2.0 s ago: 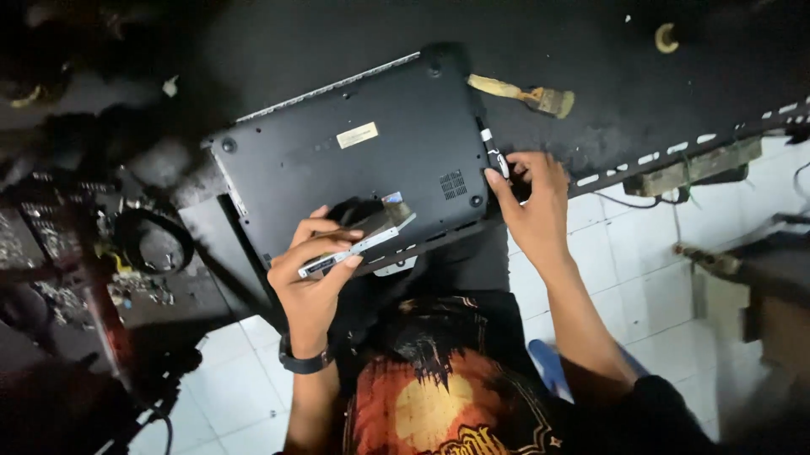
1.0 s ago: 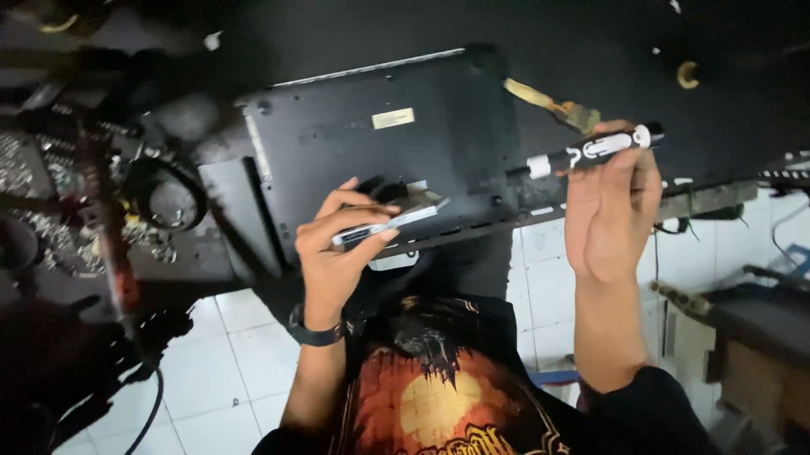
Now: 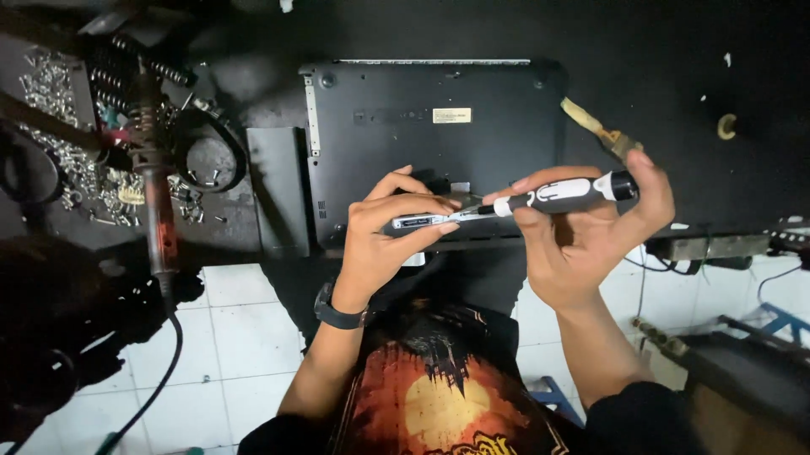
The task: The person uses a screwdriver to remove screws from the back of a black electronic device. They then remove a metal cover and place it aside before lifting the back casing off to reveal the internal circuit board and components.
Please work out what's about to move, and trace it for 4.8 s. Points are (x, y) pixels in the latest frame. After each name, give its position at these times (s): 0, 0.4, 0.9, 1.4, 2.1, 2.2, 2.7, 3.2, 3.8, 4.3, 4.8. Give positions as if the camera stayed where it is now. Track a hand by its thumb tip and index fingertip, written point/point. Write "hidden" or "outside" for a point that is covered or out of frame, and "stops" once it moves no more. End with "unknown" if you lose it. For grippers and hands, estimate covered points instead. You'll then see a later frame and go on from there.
black and white screwdriver: (554, 197) (546, 205) (507, 220) (503, 227) (510, 226) (517, 232) (514, 234) (506, 238) (507, 234) (517, 237) (532, 68)
right hand: (521, 206)/(620, 162) (509, 207)/(606, 178) (470, 229)/(542, 207) (477, 237)/(534, 211) (496, 216)/(554, 220) (467, 236)/(571, 234) (472, 225)/(509, 215) (476, 242)/(541, 233) (481, 217)/(536, 231) (469, 235)/(552, 233) (501, 77)/(583, 30)

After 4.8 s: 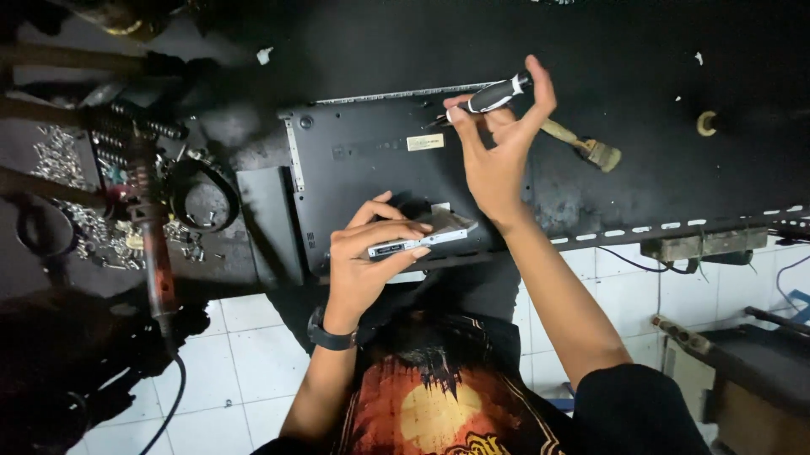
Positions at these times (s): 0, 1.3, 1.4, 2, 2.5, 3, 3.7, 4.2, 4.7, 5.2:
silver laptop optical drive: (425, 235) (410, 186) (414, 189) stops
black and white screwdriver: (486, 99) (581, 148) (584, 160) (613, 312) (605, 312) (608, 372) (592, 361) (563, 350) (560, 263) (478, 163)
left hand: (429, 249)/(422, 240) (393, 176)/(358, 146) (395, 177)/(362, 154) (457, 305)/(484, 295) (446, 273)/(453, 280) (457, 324)/(444, 315) (459, 328)/(454, 315) (443, 298)/(438, 289) (441, 273)/(435, 245) (401, 208)/(362, 159)
right hand: (460, 108)/(526, 61) (554, 146)/(640, 117) (556, 162)/(641, 128) (561, 302)/(701, 295) (553, 291)/(697, 311) (530, 360)/(534, 332) (518, 350)/(527, 324) (497, 383)/(660, 386) (507, 263)/(649, 237) (459, 172)/(517, 133)

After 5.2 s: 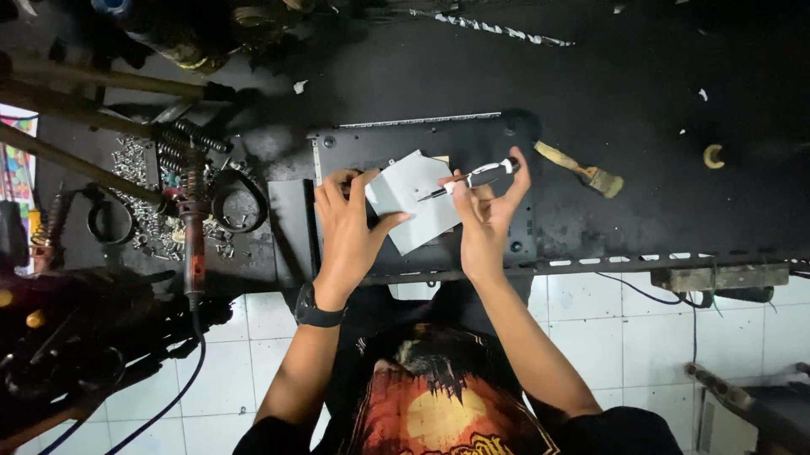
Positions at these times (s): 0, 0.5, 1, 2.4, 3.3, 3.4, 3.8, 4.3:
silver laptop optical drive: (415, 201) (420, 206) (432, 218) (419, 229) stops
black and white screwdriver: (476, 177) (489, 179) (541, 213) (442, 236) (441, 221) (451, 229) (445, 229) (447, 236)
left hand: (406, 215)/(374, 169) (408, 211)/(382, 166) (421, 232)/(429, 220) (406, 232)/(422, 220) stops
right hand: (458, 184)/(513, 152) (476, 186)/(524, 155) (521, 214)/(605, 193) (425, 235)/(436, 229) (425, 250)/(451, 197) (434, 234)/(458, 215) (434, 254)/(462, 220) (441, 232)/(445, 225)

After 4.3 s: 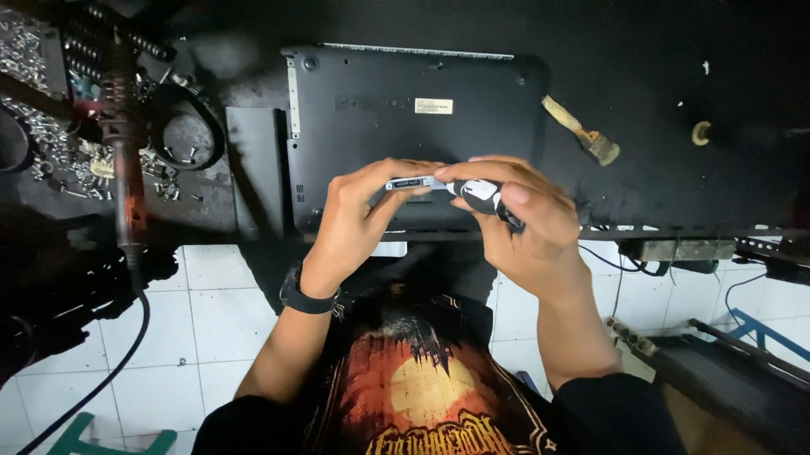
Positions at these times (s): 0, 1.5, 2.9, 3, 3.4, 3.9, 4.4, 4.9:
silver laptop optical drive: (424, 182) (437, 205) (476, 176) (481, 79) outside outside outside outside
black and white screwdriver: (483, 197) (538, 240) (585, 213) (574, 120) outside outside outside (470, 66)
left hand: (417, 186)/(432, 173) (421, 206)/(415, 186) (292, 292)/(289, 300) (290, 289)/(254, 279) (299, 272)/(250, 270) (297, 269)/(250, 268) (298, 273)/(251, 273) (299, 273)/(254, 275)
right hand: (462, 190)/(505, 184) (534, 245)/(527, 222) (581, 199)/(558, 174) (581, 114)/(543, 79) outside outside outside (459, 74)/(464, 58)

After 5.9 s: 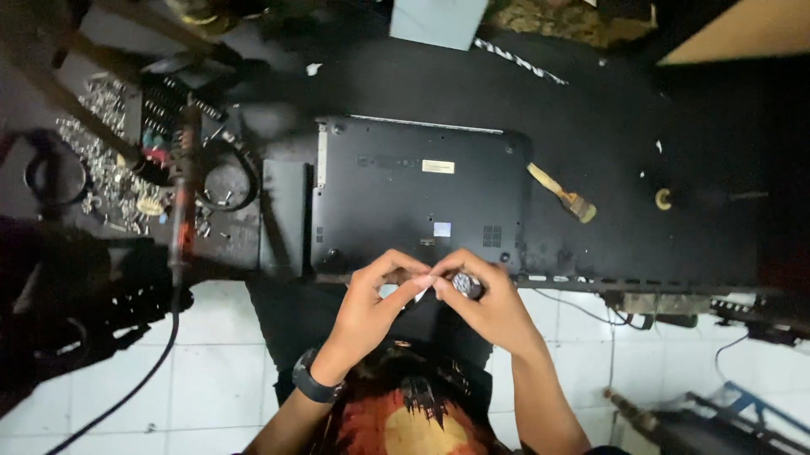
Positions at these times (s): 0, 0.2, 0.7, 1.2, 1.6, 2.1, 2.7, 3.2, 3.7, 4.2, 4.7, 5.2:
black and white screwdriver: (464, 284) (461, 295) (427, 263) (370, 245) (363, 243) (377, 231) (380, 224) (369, 219) (373, 233) (515, 203) (534, 199) (532, 198)
left hand: (430, 277)/(432, 272) (422, 295)/(429, 277) (432, 290)/(437, 291) (386, 253)/(397, 258) (375, 242)/(386, 237) (360, 228)/(382, 225) (374, 222)/(395, 216) (363, 222)/(384, 214) (390, 237)/(405, 237) (391, 282)/(402, 278) (418, 287)/(422, 291) (419, 287)/(415, 273)
right hand: (434, 282)/(430, 277) (430, 295)/(428, 282) (433, 279)/(431, 239) (410, 276)/(414, 282) (407, 276)/(414, 282) (462, 249)/(454, 249) (462, 238)/(459, 218) (428, 248)/(419, 237) (423, 262)/(419, 252) (523, 234)/(519, 227) (541, 221)/(547, 206) (432, 293)/(425, 286)

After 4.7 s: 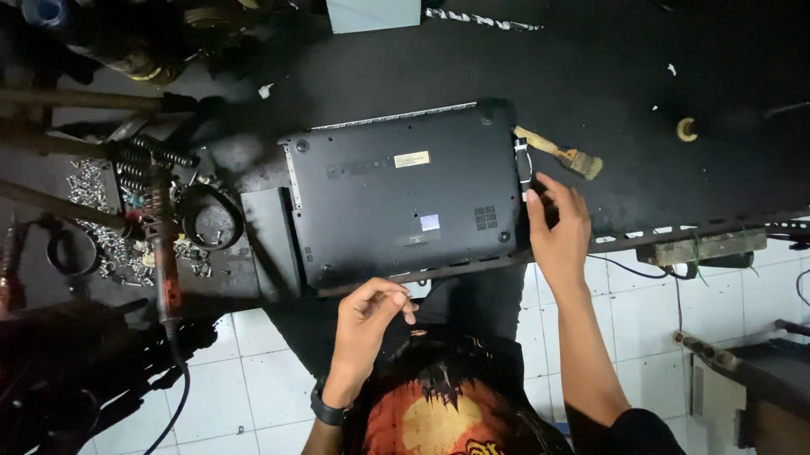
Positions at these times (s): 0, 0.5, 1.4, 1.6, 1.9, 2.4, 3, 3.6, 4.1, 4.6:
dark gray screwdriver bit case: (273, 244) (273, 244) (273, 244) (272, 247) (270, 261) (341, 257) (383, 252) (385, 250) (392, 316) (421, 322)
left hand: (403, 295)/(408, 298) (404, 295)/(400, 280) (277, 307)/(277, 301) (276, 303)/(279, 299) (269, 315)/(269, 310) (313, 313)/(317, 286) (354, 299)/(360, 272) (349, 298)/(353, 272) (319, 311)/(399, 259) (399, 296)/(436, 276)
right hand: (531, 195)/(537, 176) (421, 297)/(412, 291) (279, 206)/(262, 193) (278, 199)/(261, 193) (269, 207)/(252, 208) (375, 223)/(363, 191) (412, 240)/(399, 197) (437, 214)/(429, 171) (405, 248)/(403, 269) (462, 174)/(451, 203)

